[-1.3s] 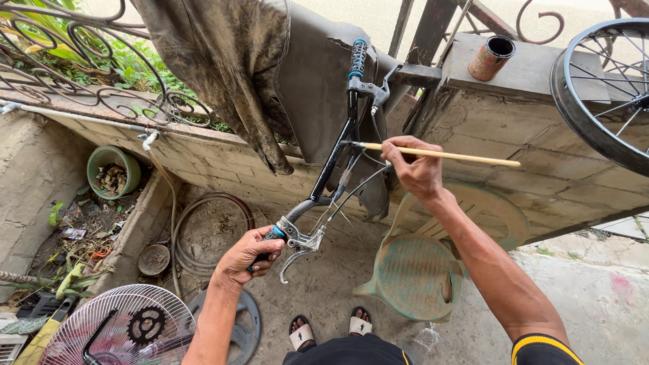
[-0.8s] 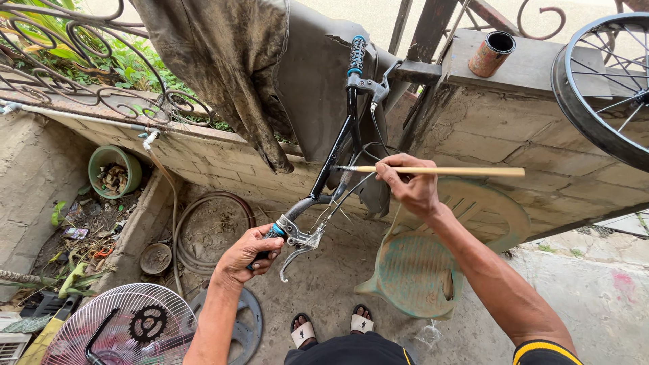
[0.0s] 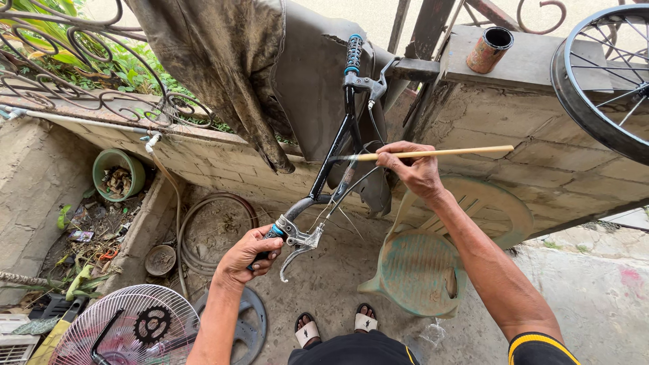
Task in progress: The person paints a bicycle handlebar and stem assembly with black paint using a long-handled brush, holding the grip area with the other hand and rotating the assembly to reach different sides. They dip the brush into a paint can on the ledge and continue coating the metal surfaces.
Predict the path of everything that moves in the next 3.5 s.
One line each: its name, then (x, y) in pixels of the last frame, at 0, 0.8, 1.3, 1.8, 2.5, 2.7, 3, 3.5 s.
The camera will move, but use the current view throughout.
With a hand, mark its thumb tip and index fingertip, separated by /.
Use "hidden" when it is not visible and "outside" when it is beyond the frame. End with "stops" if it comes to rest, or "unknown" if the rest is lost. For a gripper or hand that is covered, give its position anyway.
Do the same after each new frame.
long wooden-handled paintbrush: (424, 153) (428, 164) (423, 180) (429, 176) (416, 168) (408, 161) (414, 171) (474, 236)
right hand: (382, 158)/(379, 152) (389, 149)/(388, 146) (382, 164)/(381, 160) (388, 155)/(387, 151) (384, 143)/(386, 135) (381, 140)/(385, 131) (382, 147)/(383, 141) (438, 207)/(433, 205)

